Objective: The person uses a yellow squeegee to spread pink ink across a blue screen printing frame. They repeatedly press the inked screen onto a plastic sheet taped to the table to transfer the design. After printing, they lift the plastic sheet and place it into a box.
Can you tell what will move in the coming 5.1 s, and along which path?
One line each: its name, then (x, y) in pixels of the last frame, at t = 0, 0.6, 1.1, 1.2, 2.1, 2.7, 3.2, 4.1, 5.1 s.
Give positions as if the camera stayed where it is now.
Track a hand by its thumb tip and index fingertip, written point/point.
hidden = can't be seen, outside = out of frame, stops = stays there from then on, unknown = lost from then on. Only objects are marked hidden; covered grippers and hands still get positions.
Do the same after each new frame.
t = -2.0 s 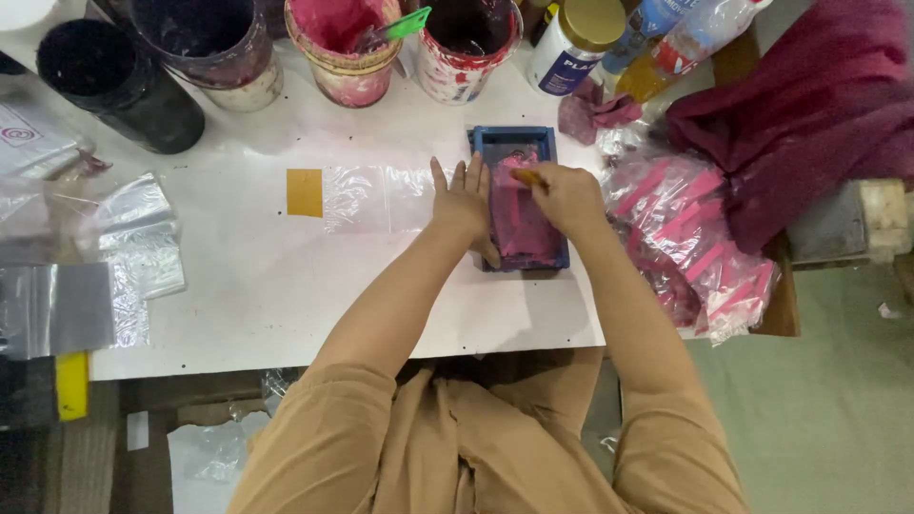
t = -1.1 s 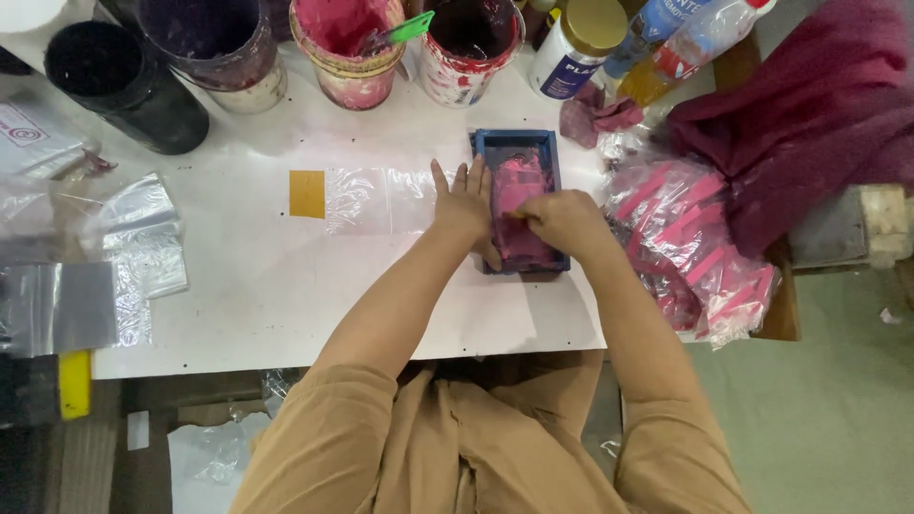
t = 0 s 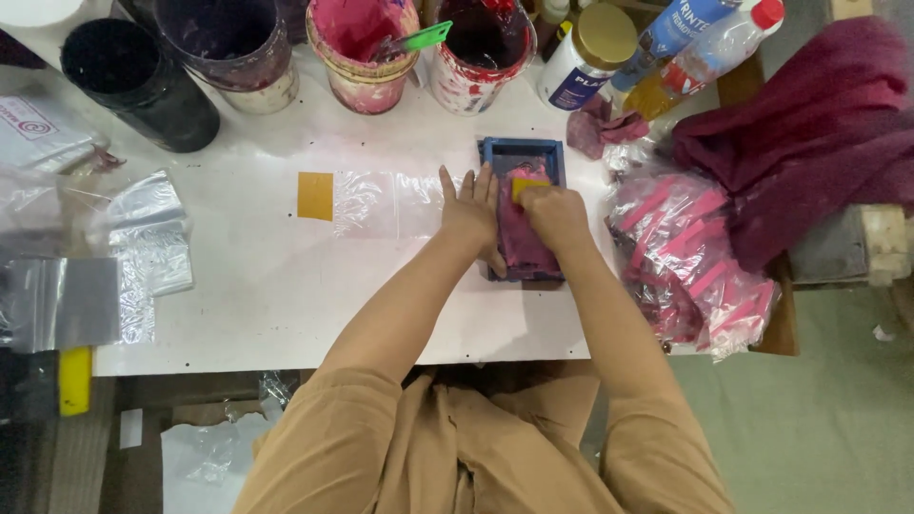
yellow squeegee: (528, 187) (527, 189) (518, 202) (518, 230) (518, 175) (521, 240) (523, 267) (539, 265) (539, 265)
left hand: (507, 278)/(495, 181) (506, 278)/(495, 181) (506, 277)/(494, 181) (507, 278)/(493, 180) (508, 277)/(496, 181) (508, 278)/(495, 181) (507, 279)/(495, 180) (456, 206)/(439, 175) (456, 207)/(439, 175)
right hand: (531, 195)/(529, 204) (540, 194)/(541, 193) (531, 202)/(525, 208) (538, 230)/(519, 231) (527, 170)/(516, 175) (539, 242)/(522, 241) (531, 285)/(525, 263) (555, 246)/(569, 230) (558, 244)/(567, 233)

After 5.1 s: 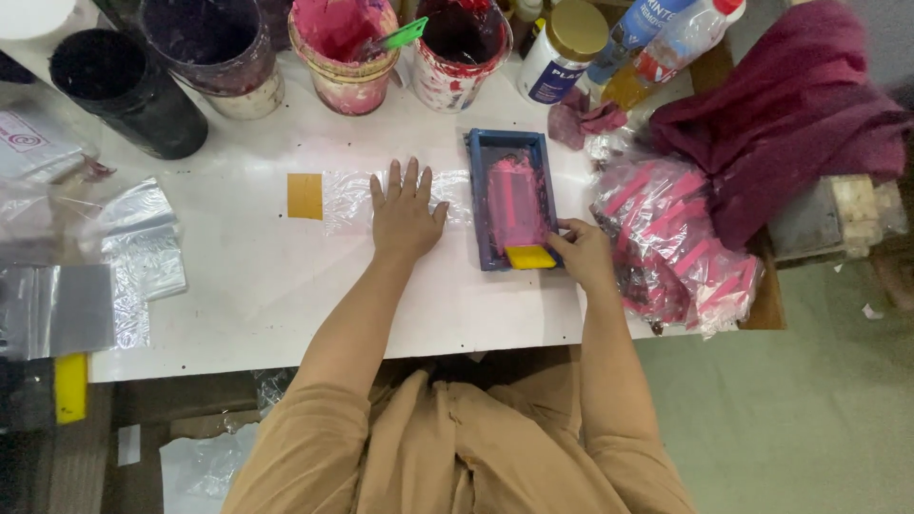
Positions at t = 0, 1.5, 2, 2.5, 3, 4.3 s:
yellow squeegee: (530, 257) (532, 256) (534, 256) (575, 256) stops
blue screen printing frame: (513, 200) (513, 198) (514, 197) (559, 190) (566, 191) (569, 186)
left hand: (446, 201)/(427, 172) (446, 201)/(428, 172) (447, 201)/(427, 172) (444, 200)/(427, 168) (442, 202)/(426, 172) (517, 242)/(499, 190)
right hand: (547, 235)/(556, 224) (547, 236)/(554, 225) (546, 235)/(553, 225) (578, 235)/(581, 225) (587, 240)/(590, 230) (592, 238)/(598, 228)

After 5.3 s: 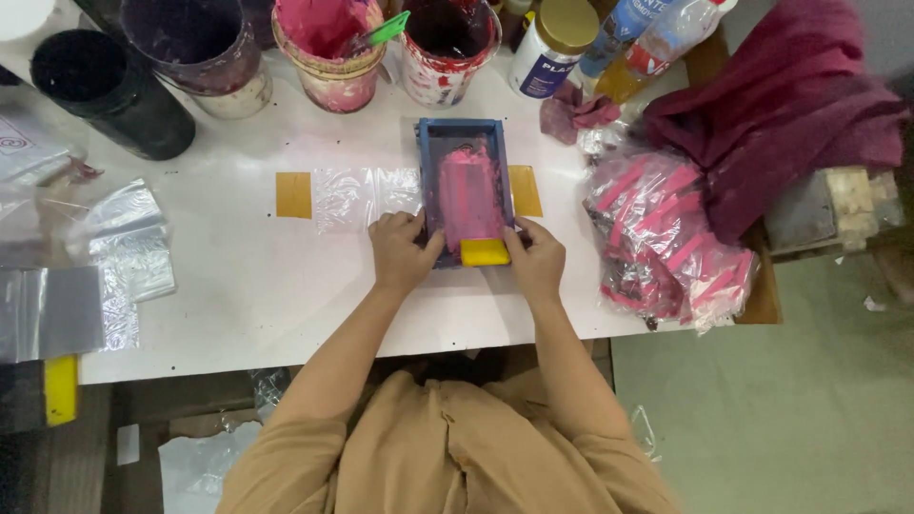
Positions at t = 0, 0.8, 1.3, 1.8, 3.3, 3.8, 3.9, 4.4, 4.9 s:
left hand: (441, 231)/(426, 216) (432, 219)/(425, 212) (432, 230)/(428, 222) (432, 232)/(430, 227) (435, 233)/(430, 224) (434, 232)/(429, 222) (434, 233)/(428, 223) (435, 234)/(428, 223) (431, 230)/(415, 164)
right hand: (505, 230)/(511, 219) (512, 256)/(506, 244) (510, 267)/(503, 259) (514, 271)/(506, 266) (514, 263)/(506, 259) (513, 263)/(505, 259) (513, 263)/(505, 259) (513, 262)/(503, 257) (496, 252)/(503, 242)

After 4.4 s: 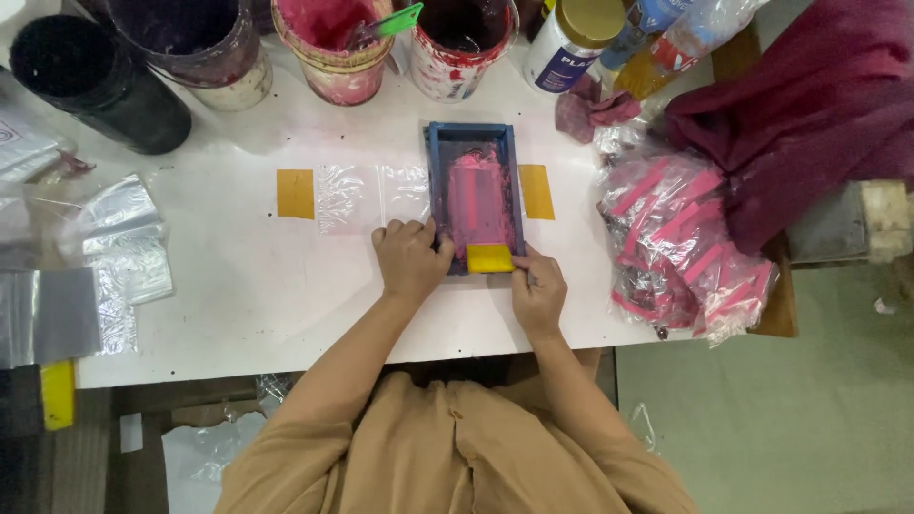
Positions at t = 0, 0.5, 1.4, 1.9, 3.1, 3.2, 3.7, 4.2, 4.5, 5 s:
yellow squeegee: (490, 258) (490, 258) (482, 258) (482, 257) (478, 240) (478, 234) (490, 196) (476, 205) (481, 237) (489, 172)
left hand: (440, 237)/(433, 225) (437, 234)/(422, 163) (448, 256)/(444, 166) (454, 271)/(445, 166) (430, 264)/(444, 167) stops
right hand: (521, 268)/(511, 263) (504, 259)/(512, 249) (496, 274)/(497, 265) (497, 271)/(498, 261) (491, 252)/(494, 251) (485, 248)/(489, 243) (493, 200)/(495, 191) (486, 210)/(480, 215) (498, 245)/(496, 249) (498, 176)/(499, 164)

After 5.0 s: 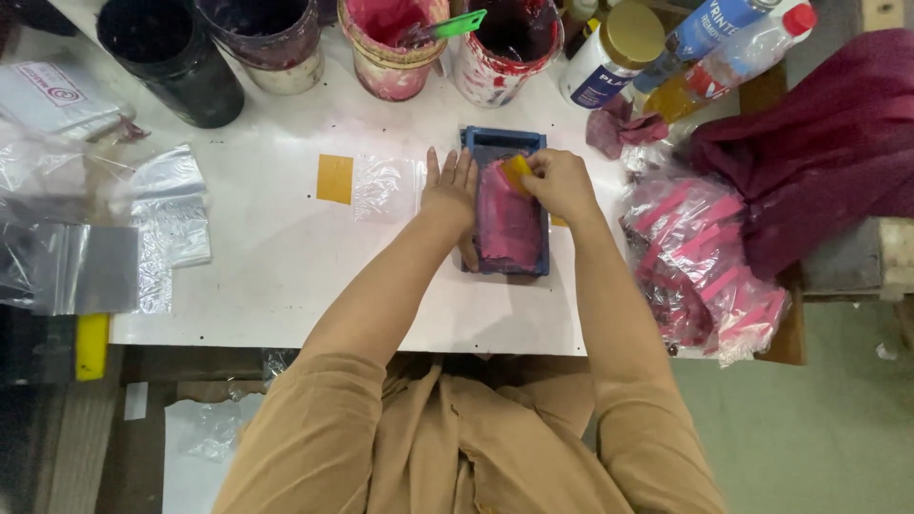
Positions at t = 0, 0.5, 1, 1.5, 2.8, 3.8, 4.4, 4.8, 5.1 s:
yellow squeegee: (516, 173) (504, 191) (508, 221) (511, 167) (500, 219) (504, 190) (500, 240) (509, 169) (503, 167)
right hand: (523, 178)/(524, 167) (520, 196)/(516, 200) (523, 229)/(519, 236) (520, 175)/(523, 170) (522, 229)/(510, 224) (509, 199)/(505, 204) (520, 250)/(516, 251) (522, 176)/(523, 172) (519, 171)/(516, 170)

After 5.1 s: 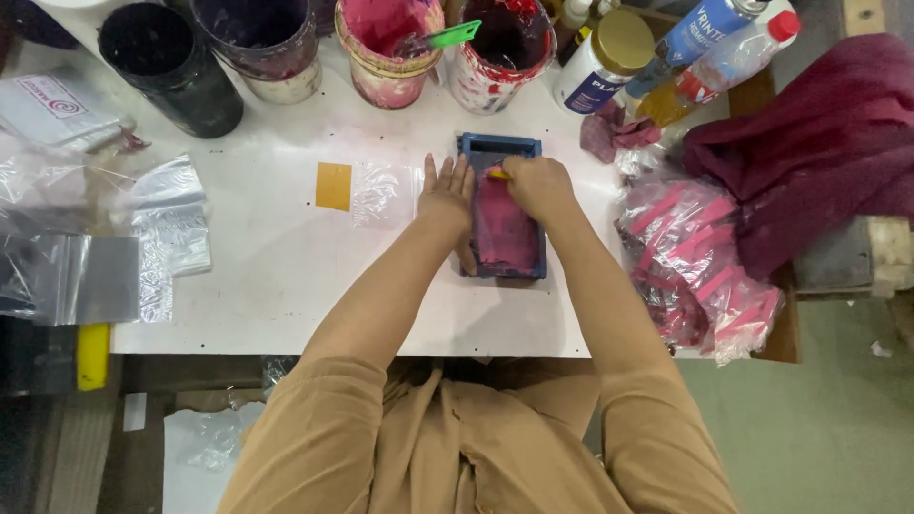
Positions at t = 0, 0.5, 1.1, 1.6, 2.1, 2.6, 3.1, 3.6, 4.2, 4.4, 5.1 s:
yellow squeegee: (498, 173) (496, 188) (496, 252) (509, 265) (509, 265) (509, 265) (509, 265) (509, 265) (511, 265) (511, 264) (520, 262)
left hand: (465, 251)/(474, 171) (454, 253)/(472, 170) (458, 263)/(472, 170) (456, 210)/(434, 166) (443, 219)/(431, 186) stops
right hand: (514, 177)/(511, 175) (511, 191)/(509, 198) (515, 257)/(512, 261) (554, 245)/(554, 236) (533, 250)/(541, 244) (529, 252)/(536, 245) (531, 254)/(536, 247) (532, 254)/(534, 248) (533, 253)/(535, 247) stops

